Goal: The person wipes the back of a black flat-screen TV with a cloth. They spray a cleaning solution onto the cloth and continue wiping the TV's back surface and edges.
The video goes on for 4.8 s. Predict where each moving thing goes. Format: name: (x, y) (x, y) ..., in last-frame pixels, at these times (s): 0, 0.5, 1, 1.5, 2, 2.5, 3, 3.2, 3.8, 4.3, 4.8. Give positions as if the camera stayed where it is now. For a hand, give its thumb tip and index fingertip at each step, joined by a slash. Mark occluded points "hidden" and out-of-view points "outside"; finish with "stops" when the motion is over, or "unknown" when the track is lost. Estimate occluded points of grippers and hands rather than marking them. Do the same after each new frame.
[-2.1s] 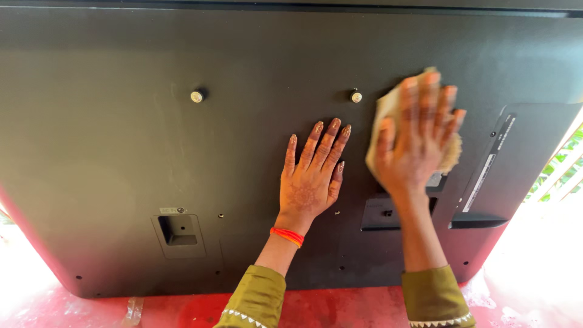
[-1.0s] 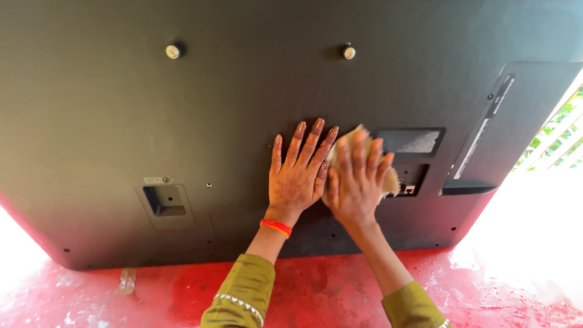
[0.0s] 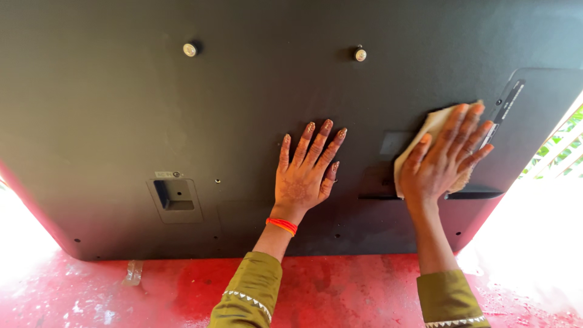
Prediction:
beige cleaning cloth: (439, 150) (436, 194) (341, 210) (413, 206) (367, 218) (327, 148) (266, 202) (256, 180) (154, 106) (32, 1) (66, 79)
left hand: (333, 161)/(342, 131) (323, 196)/(331, 171) (313, 209)/(322, 184) (310, 207)/(322, 185) (310, 209)/(322, 187) (260, 177)/(256, 146) (194, 169)/(180, 133) (150, 155)/(131, 117) (7, 46)/outside outside outside
right hand: (431, 132)/(466, 106) (427, 184)/(461, 163) (322, 217)/(331, 191) (393, 211)/(404, 185) (347, 221)/(356, 198) (301, 155)/(305, 118) (246, 217)/(224, 196) (235, 196)/(214, 171) (135, 123)/(99, 85) outside (47, 90)/(27, 35)

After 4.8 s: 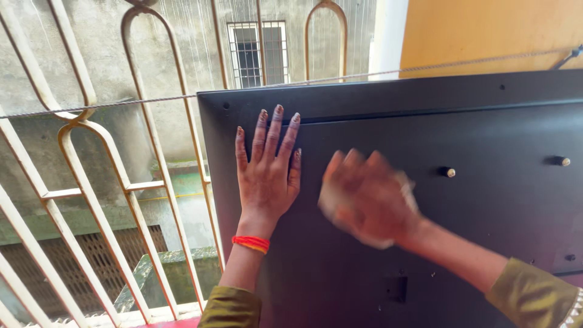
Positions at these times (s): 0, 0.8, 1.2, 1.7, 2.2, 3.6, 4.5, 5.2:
beige cleaning cloth: (366, 200) (287, 124) (247, 127) (255, 176) (261, 148) (404, 128) (499, 128) (566, 117)
left hand: (295, 150)/(295, 114) (254, 130)/(237, 98) (223, 159)/(202, 130) (195, 199)/(180, 166) (165, 173)/(161, 135) (322, 108)/(303, 84) (358, 121)/(342, 85) (496, 111)/(498, 70)
right hand: (342, 209)/(334, 171) (257, 119)/(247, 80) (219, 135)/(194, 100) (246, 213)/(231, 197) (233, 170)/(216, 142) (372, 117)/(379, 77) (464, 119)/(476, 74) (533, 105)/(551, 59)

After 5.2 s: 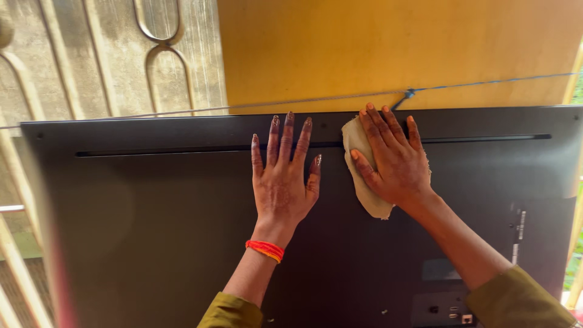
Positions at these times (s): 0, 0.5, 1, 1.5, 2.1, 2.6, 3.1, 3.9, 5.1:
beige cleaning cloth: (383, 164) (430, 165) (444, 165) (356, 159) (455, 156) (439, 156) (374, 178) (450, 154) (388, 152)
left hand: (316, 157)/(306, 120) (324, 158)/(314, 125) (323, 156)/(311, 121) (322, 162)/(310, 127) (324, 160)/(314, 128) (324, 160)/(312, 127) (329, 164)/(313, 128) (321, 162)/(311, 130) (290, 171)/(295, 129)
right hand: (354, 152)/(365, 111) (406, 151)/(418, 110) (423, 146)/(426, 116) (329, 146)/(327, 109) (430, 139)/(434, 100) (409, 140)/(419, 101) (345, 186)/(332, 147) (458, 153)/(451, 128) (398, 149)/(381, 125)

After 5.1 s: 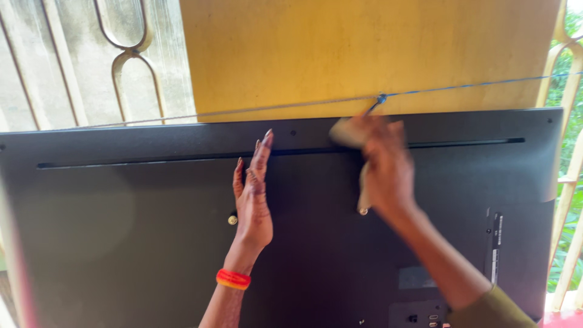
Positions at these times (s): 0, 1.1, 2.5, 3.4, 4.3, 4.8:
beige cleaning cloth: (366, 157) (443, 164) (363, 174) (506, 150) (500, 155) (470, 164)
left hand: (257, 178)/(267, 135) (304, 186)/(300, 152) (306, 186)/(298, 150) (395, 157)/(394, 124) (398, 158)/(381, 119) (397, 158)/(380, 117)
right hand: (377, 154)/(359, 129) (437, 158)/(442, 119) (323, 175)/(306, 146) (485, 117)/(484, 102) (479, 126)/(480, 105) (444, 142)/(448, 117)

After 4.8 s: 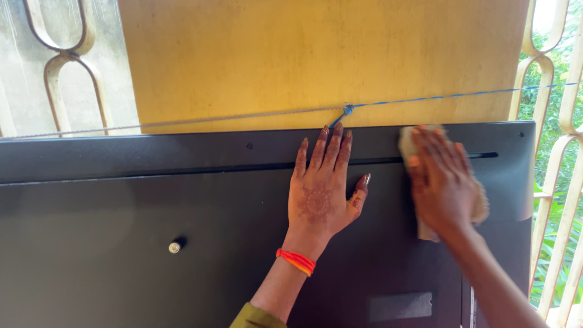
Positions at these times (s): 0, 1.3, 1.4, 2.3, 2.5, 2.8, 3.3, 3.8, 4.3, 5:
beige cleaning cloth: (441, 182) (392, 281) (390, 268) (375, 271) (370, 278) (338, 310) (289, 225) (260, 285) (280, 214) (254, 221)
left hand: (364, 177)/(345, 132) (334, 255)/(329, 217) (330, 256)/(325, 219) (331, 266)/(324, 225) (332, 266)/(325, 226) (319, 272)/(324, 234) (204, 240)/(196, 240) (183, 246)/(171, 206) (184, 250)/(173, 209) (181, 252)/(163, 210)
right hand: (414, 159)/(417, 132) (364, 273)/(372, 235) (362, 257)/(369, 218) (346, 262)/(353, 225) (342, 269)/(354, 232) (304, 301)/(322, 264) (262, 213)/(263, 172) (228, 325)/(201, 299) (254, 205)/(248, 166) (235, 210)/(216, 181)

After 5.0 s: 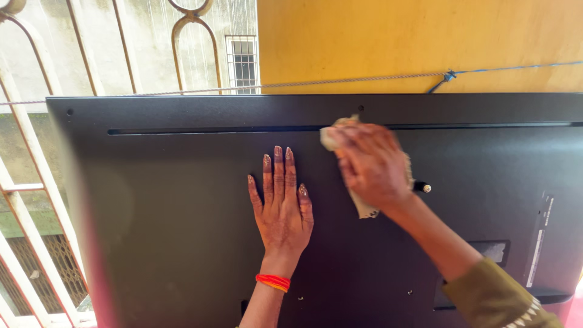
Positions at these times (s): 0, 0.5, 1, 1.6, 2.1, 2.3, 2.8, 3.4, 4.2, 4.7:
beige cleaning cloth: (366, 164) (377, 163) (342, 182) (356, 194) (340, 185) (340, 218) (337, 254) (335, 264) (374, 226) (372, 182)
left hand: (299, 188)/(285, 152) (298, 187)/(285, 152) (299, 188)/(288, 155) (300, 194)/(291, 162) (293, 209)/(290, 179) (291, 229)/(288, 200) (287, 242)/(287, 209) (290, 246)/(288, 212) (299, 244)/(299, 215) (300, 247)/(300, 220)
right hand: (344, 155)/(334, 128) (356, 156)/(359, 124) (320, 199)/(304, 169) (337, 210)/(320, 185) (317, 199)/(304, 170) (319, 232)/(309, 205) (323, 284)/(296, 271) (313, 291)/(296, 269) (353, 238)/(357, 220) (347, 178)/(350, 149)

